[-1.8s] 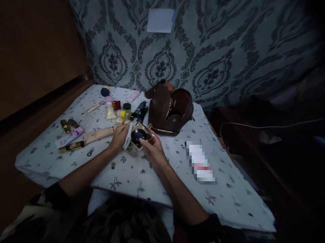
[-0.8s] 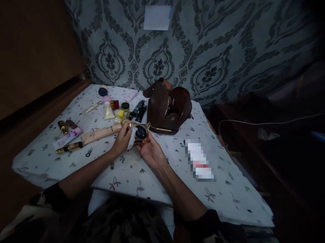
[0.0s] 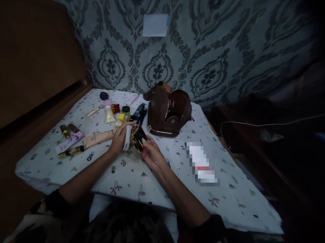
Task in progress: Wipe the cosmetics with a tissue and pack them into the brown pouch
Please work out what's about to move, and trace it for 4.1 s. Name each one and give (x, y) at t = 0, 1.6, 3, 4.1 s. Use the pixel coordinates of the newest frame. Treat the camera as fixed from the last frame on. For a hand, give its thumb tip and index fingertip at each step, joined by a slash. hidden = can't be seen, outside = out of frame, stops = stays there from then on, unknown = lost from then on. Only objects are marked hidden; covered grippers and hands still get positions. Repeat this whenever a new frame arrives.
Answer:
gold and black square compact: (139, 137) (141, 136) (148, 128) (180, 96)
white tissue: (127, 138) (133, 141) (133, 155) hidden
left hand: (130, 126)/(135, 124) (134, 130)/(136, 124) (143, 139)/(141, 141) (151, 130)/(149, 133)
right hand: (141, 140)/(145, 136) (140, 140)/(138, 135) (153, 130)/(156, 122) (182, 97)/(177, 88)

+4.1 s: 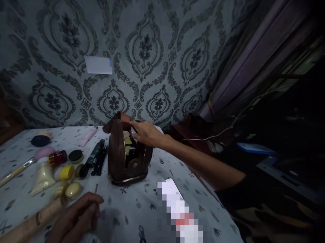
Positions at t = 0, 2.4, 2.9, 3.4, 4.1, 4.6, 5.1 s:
white tissue: hidden (114, 156) (113, 154) (111, 153) (113, 153) (109, 152) (107, 163)
left hand: (99, 202)/(101, 198) (116, 148)/(117, 151) unknown
right hand: (137, 134)/(130, 124) (134, 147)/(132, 140) (143, 135)/(142, 125) (140, 141)/(138, 131) (140, 140)/(141, 130) (139, 140)/(139, 130) (139, 137)/(143, 127)

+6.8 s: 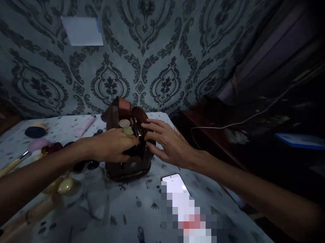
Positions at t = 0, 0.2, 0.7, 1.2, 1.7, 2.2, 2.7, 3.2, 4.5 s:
small black cosmetic container: (130, 147) (130, 147) (130, 147) (132, 141) (135, 135) (138, 126) (133, 138) (135, 133) (133, 155)
left hand: (129, 156)/(135, 149) (130, 156)/(137, 149) (117, 149)/(129, 132) (100, 191)/(108, 180) (126, 165)/(126, 150) (128, 165)/(127, 147) (128, 167)/(126, 147) (125, 153)/(129, 142) (124, 170)/(132, 141)
right hand: (148, 142)/(144, 143) (150, 143)/(145, 144) (148, 145)/(140, 143) (132, 143)/(121, 144) (132, 152)/(128, 150) (134, 138)/(135, 130) (132, 146)/(132, 141) (134, 142)/(134, 135) (132, 165)/(127, 159)

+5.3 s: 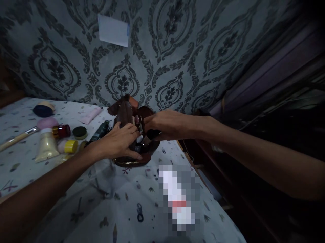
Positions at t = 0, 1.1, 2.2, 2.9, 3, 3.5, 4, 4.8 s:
left hand: (142, 157)/(139, 140) (142, 154)/(141, 139) (139, 147)/(140, 139) (140, 141)/(138, 140) (142, 140)/(139, 139) (148, 139)/(143, 138) (148, 143)/(143, 143) (132, 144)/(129, 147)
right hand: (155, 136)/(148, 136) (154, 135)/(144, 137) (149, 134)/(145, 133) (150, 133)/(145, 131) (149, 134)/(145, 131) (152, 132)/(145, 131) (152, 134)/(141, 127) (148, 141)/(149, 141)

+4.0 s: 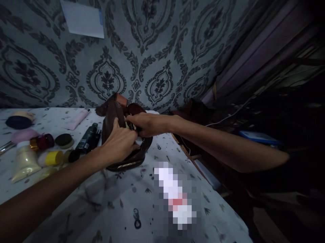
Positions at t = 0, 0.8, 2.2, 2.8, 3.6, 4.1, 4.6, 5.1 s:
white tissue: (92, 192) (92, 192) (92, 192) (92, 192) (92, 192) (92, 192) (83, 208) (87, 204)
left hand: (137, 144)/(132, 143) (120, 147)/(117, 151) (125, 151)/(124, 153) (124, 151)/(123, 150) (29, 190)/(41, 185) (50, 237)/(66, 208) (71, 222)/(77, 211) (75, 228)/(77, 214)
right hand: (140, 133)/(129, 127) (137, 141)/(139, 141) (137, 140)/(136, 136) (140, 140)/(137, 135) (96, 215)/(89, 205) (87, 207)/(74, 206) (75, 221)/(80, 209) (77, 217)/(82, 202)

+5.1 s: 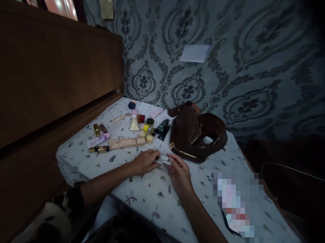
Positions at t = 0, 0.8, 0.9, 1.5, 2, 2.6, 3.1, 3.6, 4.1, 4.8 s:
white tissue: (164, 159) (118, 126) (111, 128) (109, 131) hidden hidden hidden hidden (150, 125) (158, 147)
cream tube with white cap: (134, 124) (134, 124) (134, 124) (134, 124) (134, 124) (134, 124) (134, 124) (132, 124) (151, 132) (168, 162)
left hand: (159, 165)/(160, 159) (116, 131)/(118, 125) (108, 133)/(109, 129) (106, 136)/(109, 133) (114, 133)/(115, 132) (157, 112)/(155, 111) (142, 105)/(141, 107) (140, 123)/(137, 115) (153, 131)/(155, 119) (171, 146)/(170, 142)
right hand: (169, 157)/(167, 154) (167, 160)/(163, 158) (164, 161)/(159, 159) (162, 162)/(157, 161) (162, 163)/(157, 162) (168, 161)/(160, 161) (173, 159)/(163, 161) (169, 160)/(160, 162) (171, 155)/(163, 148) (176, 156)/(163, 149)

